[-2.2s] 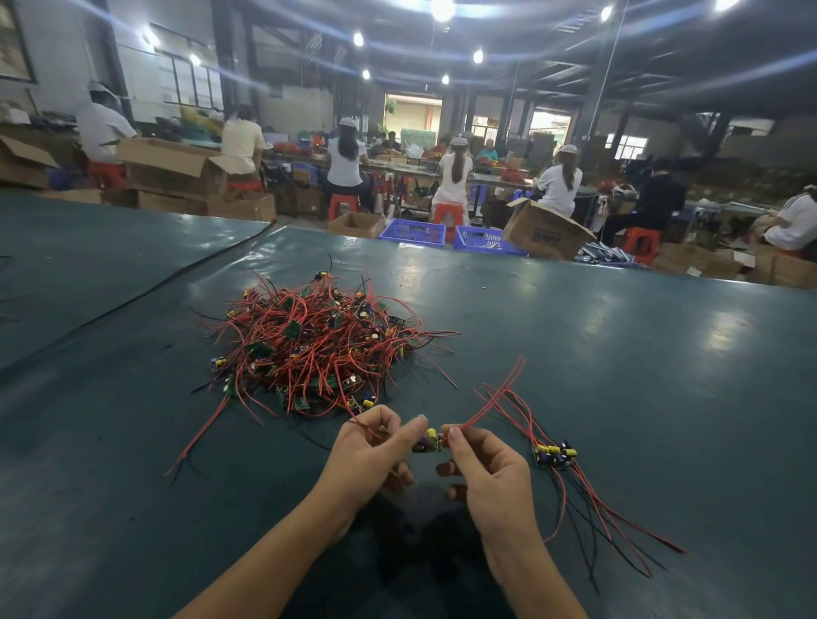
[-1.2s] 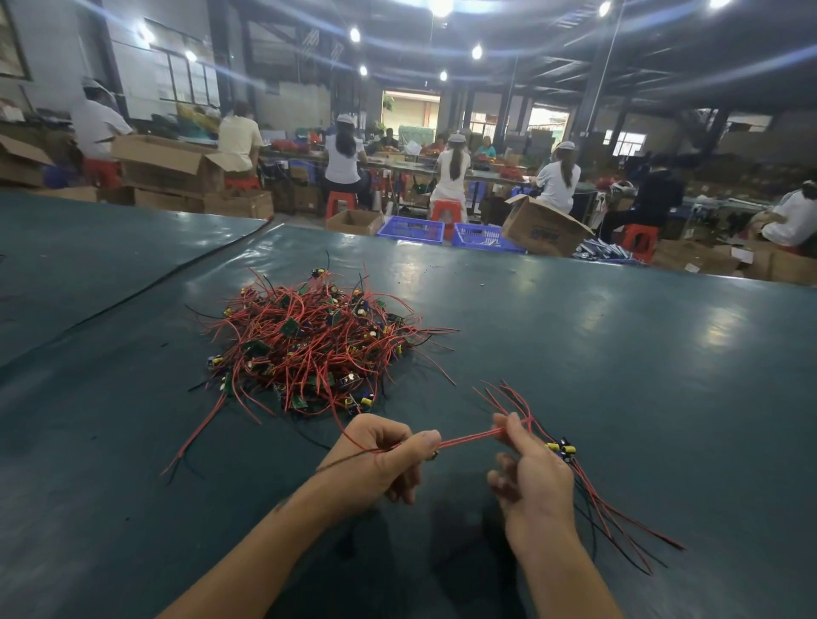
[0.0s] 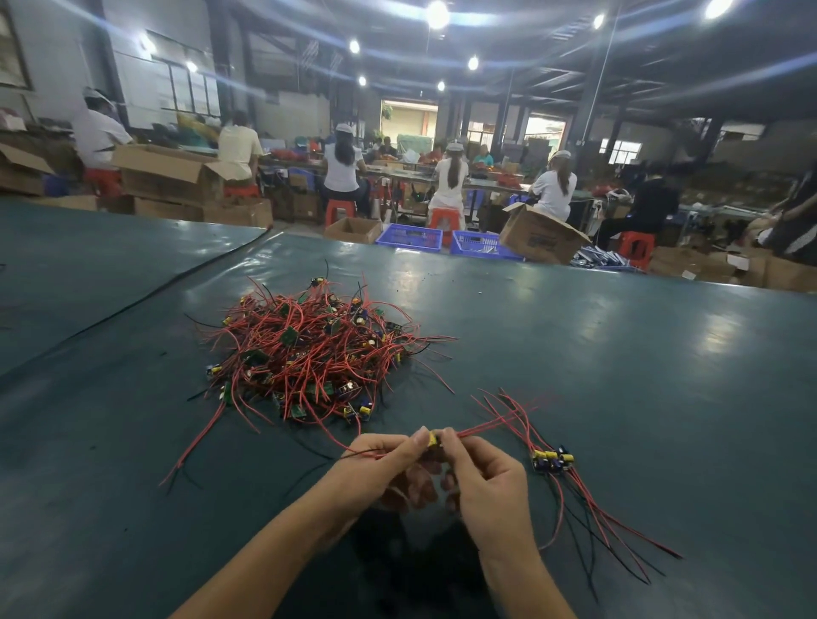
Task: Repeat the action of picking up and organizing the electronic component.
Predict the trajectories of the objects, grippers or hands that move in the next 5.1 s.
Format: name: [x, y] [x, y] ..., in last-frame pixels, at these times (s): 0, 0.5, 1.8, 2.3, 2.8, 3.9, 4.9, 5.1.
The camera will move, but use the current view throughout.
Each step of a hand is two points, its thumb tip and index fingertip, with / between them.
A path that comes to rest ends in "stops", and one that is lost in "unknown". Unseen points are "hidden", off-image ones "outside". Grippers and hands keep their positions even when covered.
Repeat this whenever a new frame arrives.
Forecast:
small circuit board with red and black wires: [431, 442] [426, 439] [439, 454] [433, 450] [448, 469] [487, 453] hidden hidden
small circuit board with red and black wires: [347, 411] [347, 411] [347, 411] [347, 411] [347, 411] [347, 411] [356, 429] [421, 442]
left hand: [436, 425]/[445, 472] [451, 474]/[446, 420] [440, 440]/[437, 472] [436, 437]/[436, 473] [452, 464]/[437, 496] [410, 454]/[411, 437] [374, 435]/[387, 432] [414, 467]/[430, 465]
right hand: [441, 432]/[425, 440] [428, 445]/[431, 423] [450, 429]/[441, 440] [479, 417]/[459, 427] [525, 419]/[505, 428] [465, 438]/[471, 429] [459, 449]/[470, 419] [440, 469]/[434, 437]

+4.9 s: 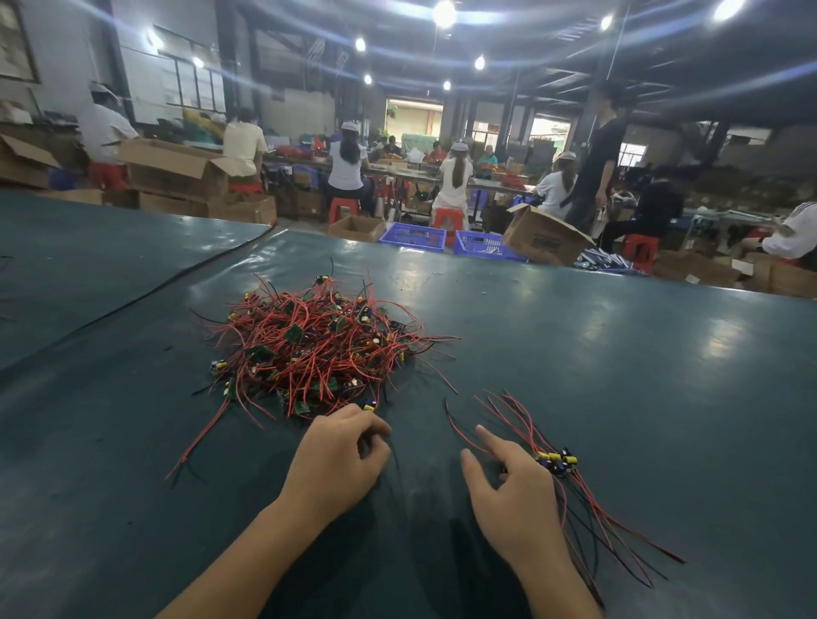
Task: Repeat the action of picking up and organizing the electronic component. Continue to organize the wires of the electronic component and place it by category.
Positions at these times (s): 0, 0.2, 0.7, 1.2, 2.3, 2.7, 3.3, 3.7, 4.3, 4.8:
small circuit board with red and black wires: [361, 428] [427, 442] [451, 439] [450, 439] [445, 457] [433, 461] [451, 475] [441, 451] [422, 435] [420, 444]
left hand: [378, 434]/[391, 431] [418, 466]/[435, 465] [419, 418]/[432, 476] [429, 426]/[441, 441] [451, 449]/[449, 474] [458, 461]/[445, 471] [461, 463]/[450, 492] [449, 440]/[447, 471] [429, 418]/[433, 448] [422, 398]/[444, 463]
right hand: [463, 450]/[474, 420] [443, 469]/[438, 437] [455, 436]/[447, 434] [459, 429]/[443, 435] [447, 436]/[432, 452] [445, 441]/[428, 474] [504, 425]/[487, 429] [440, 436]/[424, 456] [515, 412]/[498, 419] [449, 429]/[420, 450]

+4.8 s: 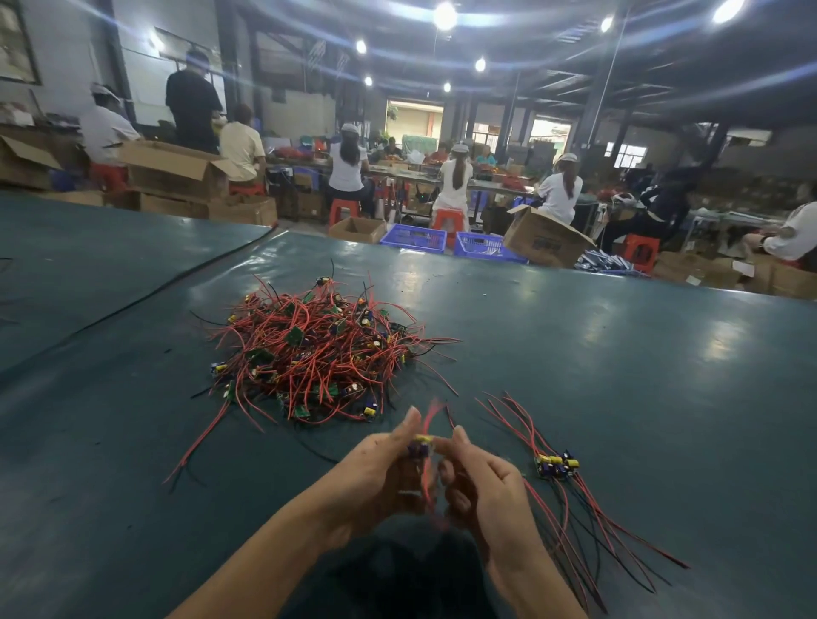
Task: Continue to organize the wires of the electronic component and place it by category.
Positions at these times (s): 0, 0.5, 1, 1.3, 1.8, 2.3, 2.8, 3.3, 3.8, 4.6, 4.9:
small circuit board with red and black wires: [420, 448] [442, 429] [431, 451] [425, 443] [448, 460] [425, 437] [453, 445] [441, 453] [512, 467] hidden hidden
left hand: [422, 401]/[444, 467] [445, 462]/[447, 454] [447, 425]/[415, 481] [433, 425]/[416, 478] [459, 440]/[437, 499] [446, 433]/[440, 474] [438, 420]/[445, 481] [446, 435]/[424, 481] [357, 422]/[345, 381] [340, 411]/[334, 383] [320, 404]/[306, 363]
right hand: [449, 433]/[421, 454] [456, 434]/[439, 426] [489, 424]/[473, 423] [504, 418]/[485, 423] [480, 428]/[470, 428] [491, 419]/[467, 433] [462, 438]/[448, 445] [440, 437]/[443, 490] [505, 428]/[481, 430] [491, 429]/[464, 433] [491, 430]/[465, 435]

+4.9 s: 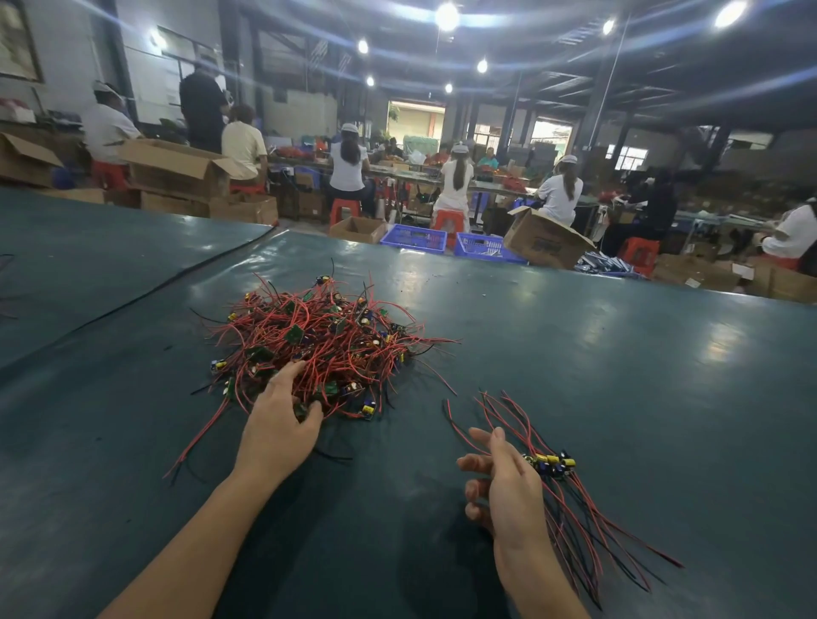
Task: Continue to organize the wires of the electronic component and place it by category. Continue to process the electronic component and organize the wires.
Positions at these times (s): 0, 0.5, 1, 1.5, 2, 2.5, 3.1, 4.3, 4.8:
small circuit board with red and black wires: [301, 410] [295, 409] [425, 465] [424, 442] [444, 438] [441, 435] [435, 443] [445, 466] [447, 468]
left hand: [319, 401]/[305, 360] [316, 401]/[314, 396] [449, 452]/[444, 445] [453, 461]/[450, 406] [442, 455]/[440, 439] [433, 428]/[430, 476] [447, 450]/[450, 435] [452, 444]/[452, 488] [457, 447]/[451, 492]
right hand: [488, 428]/[462, 433] [489, 429]/[459, 437] [407, 479]/[408, 458] [446, 441]/[435, 442] [456, 430]/[439, 445] [446, 439]/[439, 436] [454, 429]/[438, 450] [502, 427]/[491, 427] [458, 427]/[432, 450]

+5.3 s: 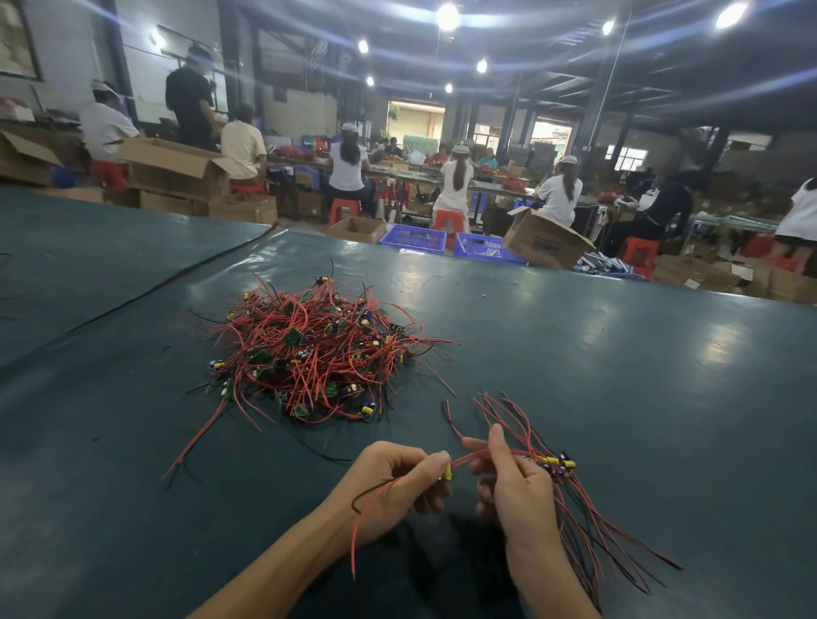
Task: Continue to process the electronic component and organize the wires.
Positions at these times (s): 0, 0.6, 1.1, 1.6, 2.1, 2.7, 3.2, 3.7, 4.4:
small circuit board with red and black wires: [442, 472] [467, 468] [476, 487] [462, 485] [452, 490] stops
small circuit board with red and black wires: hidden hidden hidden [307, 385] [318, 385] [428, 451] [421, 450] [423, 456] [451, 457]
left hand: [449, 450]/[450, 492] [424, 467]/[423, 445] [332, 416]/[319, 386] [316, 399]/[324, 390] [364, 412]/[381, 405] [437, 454]/[446, 444] [425, 475]/[449, 438] [437, 463]/[442, 440] [447, 457]/[429, 461]
right hand: [487, 424]/[457, 444] [488, 438]/[475, 478] [495, 444]/[491, 488] [492, 442]/[490, 487] [464, 442]/[468, 484] [436, 455]/[424, 451] [458, 443]/[432, 445] [433, 450]/[439, 458] [460, 440]/[444, 452]

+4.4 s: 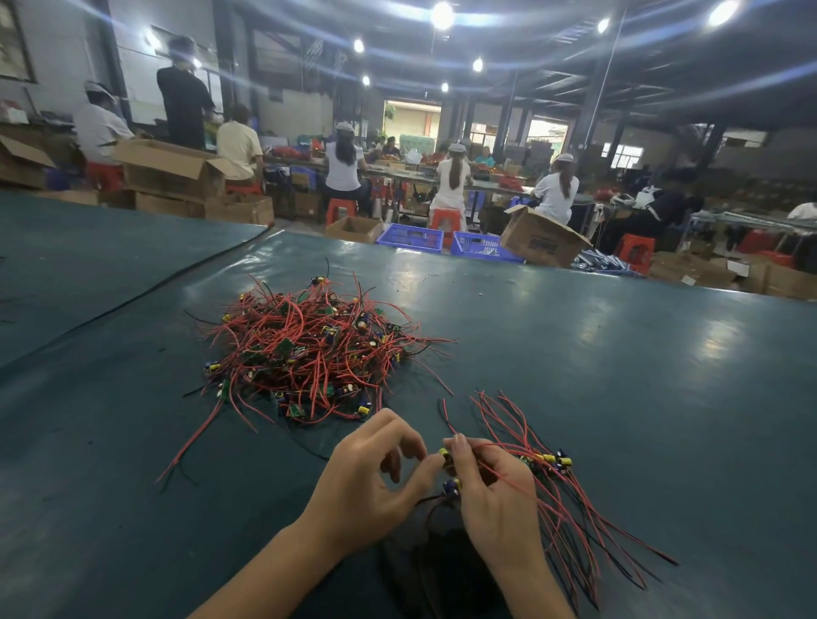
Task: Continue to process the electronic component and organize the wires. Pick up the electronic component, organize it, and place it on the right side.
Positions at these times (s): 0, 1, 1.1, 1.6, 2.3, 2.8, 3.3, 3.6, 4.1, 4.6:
small circuit board with red and black wires: [447, 456] hidden hidden hidden hidden hidden hidden [437, 484] [439, 483] [434, 476]

